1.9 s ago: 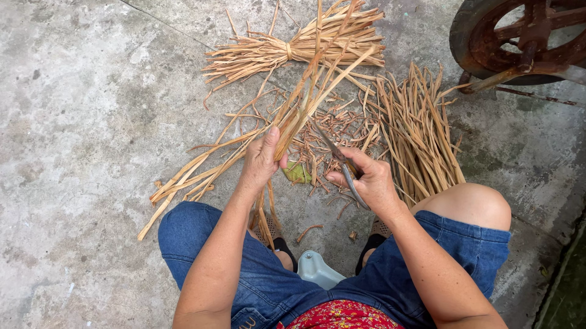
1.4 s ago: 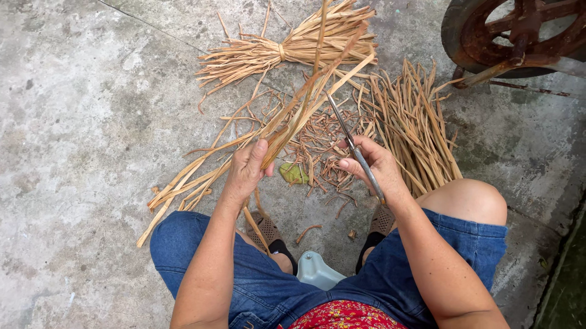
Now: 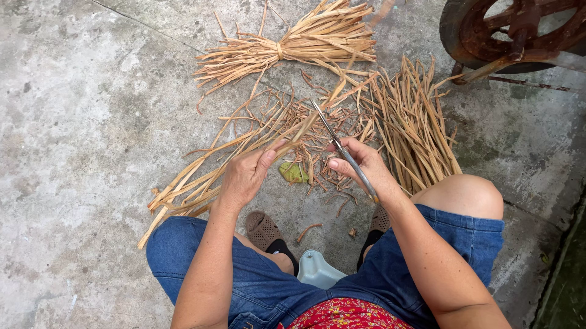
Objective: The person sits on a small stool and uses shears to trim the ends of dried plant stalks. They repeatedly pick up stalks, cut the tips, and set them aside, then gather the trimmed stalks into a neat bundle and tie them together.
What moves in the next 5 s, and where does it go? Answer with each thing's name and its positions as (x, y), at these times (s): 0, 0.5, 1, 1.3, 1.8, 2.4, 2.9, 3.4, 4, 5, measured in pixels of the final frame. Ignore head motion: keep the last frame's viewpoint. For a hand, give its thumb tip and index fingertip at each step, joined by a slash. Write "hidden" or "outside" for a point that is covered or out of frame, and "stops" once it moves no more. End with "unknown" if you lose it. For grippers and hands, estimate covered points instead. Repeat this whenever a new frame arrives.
metal shears: (343, 151) (361, 148) (370, 143) (378, 141) (370, 134) (348, 138) (345, 142) (306, 177) (380, 161) (462, 169)
bunch of dried stalks: (284, 146) (280, 148) (267, 151) (263, 157) (248, 156) (215, 167) (204, 175) (180, 170) (360, 126) hidden
left hand: (275, 152)/(282, 144) (265, 152)/(276, 144) (262, 163)/(258, 155) (264, 166)/(262, 157) (249, 165)/(251, 157) (207, 178)/(209, 192) (195, 184)/(197, 198) (197, 163)/(204, 160) (257, 149)/(245, 121) (177, 163)/(166, 159)
right hand: (329, 165)/(330, 152) (341, 159)/(348, 141) (346, 148)/(361, 127) (353, 145)/(367, 120) (354, 145)/(358, 138) (330, 149)/(335, 133) (325, 151)/(331, 132) (288, 194)/(293, 157) (369, 152)/(374, 139) (445, 167)/(475, 161)

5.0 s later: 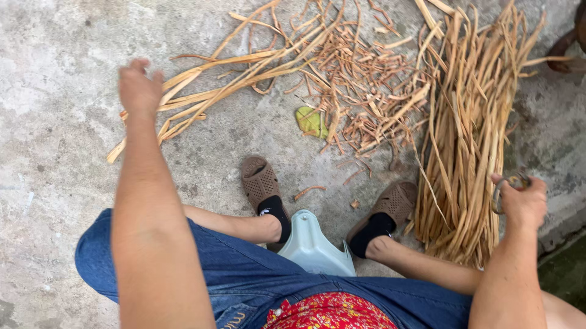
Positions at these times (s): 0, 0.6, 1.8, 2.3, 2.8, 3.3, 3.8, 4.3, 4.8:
metal shears: (509, 186) (490, 186) (424, 165) (431, 157) (338, 171) (414, 145) (404, 149) (390, 133) (394, 149)
bunch of dried stalks: (215, 87) (203, 79) (219, 72) (155, 76) (234, 71) (229, 66) (257, 63) (249, 72) (229, 69)
left hand: (162, 73)/(146, 62) (211, 108)/(183, 65) (252, 86)/(247, 78) (125, 25)/(138, 13) (273, 57)/(272, 46) (243, 36)/(257, 45) (276, 39)/(284, 48) (260, 24)/(268, 52) (229, 21)/(242, 35)
right hand: (491, 177)/(528, 181) (468, 196)/(497, 180) (409, 188)/(428, 154) (408, 175)/(421, 146) (340, 185)/(348, 163) (378, 154)/(394, 142) (365, 152)/(397, 142) (363, 158)/(384, 143) (361, 176)/(385, 147)

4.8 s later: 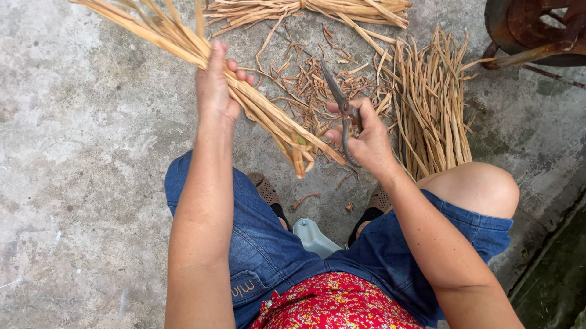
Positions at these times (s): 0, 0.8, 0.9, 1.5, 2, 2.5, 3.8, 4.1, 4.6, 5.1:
metal shears: (345, 110) (309, 160) (309, 158) (337, 126) (337, 118) (336, 124) (353, 106) (361, 109) (375, 99) (405, 104)
bunch of dried stalks: (220, 66) (257, 83) (255, 81) (267, 78) (273, 79) (263, 84) (294, 96) (275, 88) (279, 102) (253, 99)
left hand: (219, 41)/(228, 52) (240, 48)/(259, 42) (236, 47)/(261, 42) (276, 75)/(285, 89) (289, 86)/(286, 66) (279, 78)/(281, 80) (299, 106)/(292, 104) (281, 100)/(283, 95) (280, 112)/(275, 111) (253, 111)/(246, 108)
right hand: (326, 135)/(340, 111) (298, 174)/(301, 162) (295, 176)/(298, 160) (323, 146)/(334, 108) (326, 137)/(339, 107) (321, 141)/(334, 110) (380, 104)/(329, 116) (386, 115)/(335, 122) (374, 109)/(349, 106) (376, 110)/(392, 86)

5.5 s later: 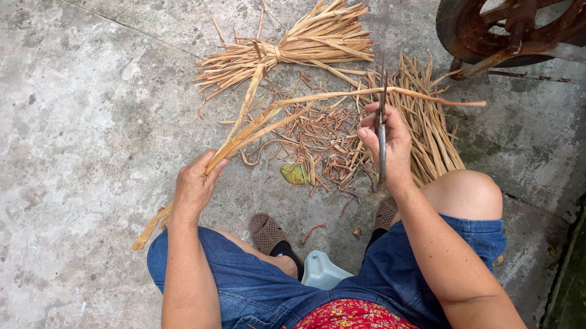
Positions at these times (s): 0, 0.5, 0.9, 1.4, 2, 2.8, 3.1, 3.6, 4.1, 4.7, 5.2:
metal shears: (382, 123) (384, 116) (355, 152) (370, 124) (355, 137) (344, 142) (351, 133) (342, 143) (354, 136) (350, 136) (325, 147)
bunch of dried stalks: (229, 149) (222, 156) (235, 183) (230, 170) (197, 176) (194, 181) (198, 181) (193, 187) (181, 185) (174, 181) (174, 185)
left hand: (227, 161)/(223, 161) (224, 166)/(221, 162) (242, 189)/(243, 175) (230, 184)/(230, 177) (197, 183)/(204, 178) (198, 188)/(208, 187) (201, 188)/(212, 185) (195, 192)/(208, 190) (178, 194)/(196, 191) (170, 187)/(188, 184) (169, 192)/(189, 190)
right hand: (357, 129)/(368, 110) (367, 125)/(365, 115) (340, 166)/(338, 143) (356, 135)/(354, 129) (345, 146)/(341, 137) (336, 151)/(332, 145) (342, 142)/(338, 142) (334, 154)/(330, 144) (342, 144)/(339, 143) (335, 141)/(333, 146) (321, 151)/(314, 159)

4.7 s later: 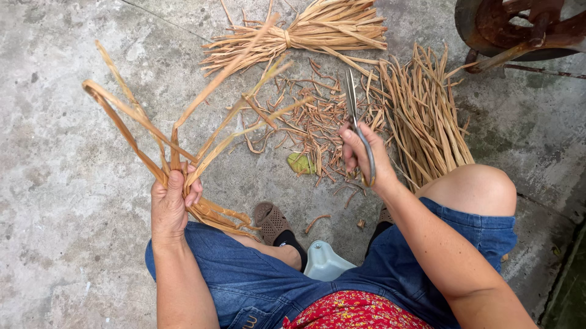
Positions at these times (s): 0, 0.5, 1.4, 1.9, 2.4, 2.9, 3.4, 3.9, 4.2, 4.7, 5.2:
metal shears: (356, 126) (330, 137) (452, 91) (420, 91) (530, 104) (460, 161) (493, 161) (509, 159) (486, 146) (437, 173) (344, 209)
bunch of dried stalks: (179, 166) (179, 170) (132, 198) (258, 106) (508, 92) (443, 141) hidden hidden hidden hidden hidden
few thin dried stalk strands: hidden hidden (271, 125) (271, 125) (271, 125) (271, 125) (270, 126) (233, 113) (246, 103) (265, 121) (321, 110)
left hand: (174, 172)/(192, 170) (174, 177)/(193, 175) (159, 190)/(148, 200) (260, 79)/(266, 84) (456, 45)/(447, 56) (276, 126)/(271, 126) (279, 142)/(277, 137) (208, 99)/(210, 100) (266, 95)/(251, 75) (272, 130)/(268, 123) (324, 108)/(325, 105)
right hand: (341, 131)/(339, 136) (326, 141)/(319, 149) (455, 98)/(441, 108) (398, 130)/(407, 83) (490, 116)/(512, 85) (443, 170)/(470, 162) (476, 178)/(507, 165) (486, 168)/(507, 160) (472, 156)/(483, 142) (424, 177)/(428, 170) (373, 183)/(369, 174)

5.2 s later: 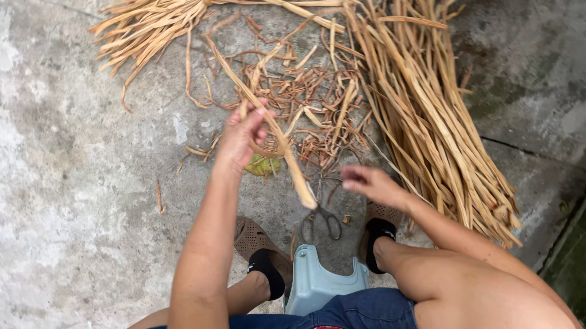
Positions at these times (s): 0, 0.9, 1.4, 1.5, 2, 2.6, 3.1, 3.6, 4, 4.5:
metal shears: (319, 210) (319, 210) (325, 185) (329, 178) (338, 179) (359, 135) (355, 137) (347, 129) (324, 133) (323, 187)
few thin dried stalk strands: (259, 111) (236, 119) (136, 169) (158, 165) (185, 153) (236, 139) (218, 137) (210, 152) (230, 166) (225, 131)
left hand: (262, 110)/(264, 102) (241, 91)/(254, 96) (143, 148)/(156, 147) (162, 152)/(177, 150) (186, 129)/(204, 129) (247, 127)/(263, 128) (226, 121)/(248, 117) (224, 134)/(248, 132) (251, 150)/(270, 152) (233, 120)/(246, 120)
right hand: (346, 187)/(342, 169) (322, 226)/(314, 207) (329, 217)/(328, 191) (330, 208)/(331, 186) (346, 188)/(344, 168) (358, 157)/(349, 136) (364, 168)/(342, 132) (356, 150)/(327, 135) (332, 137)/(307, 140) (328, 197)/(329, 174)

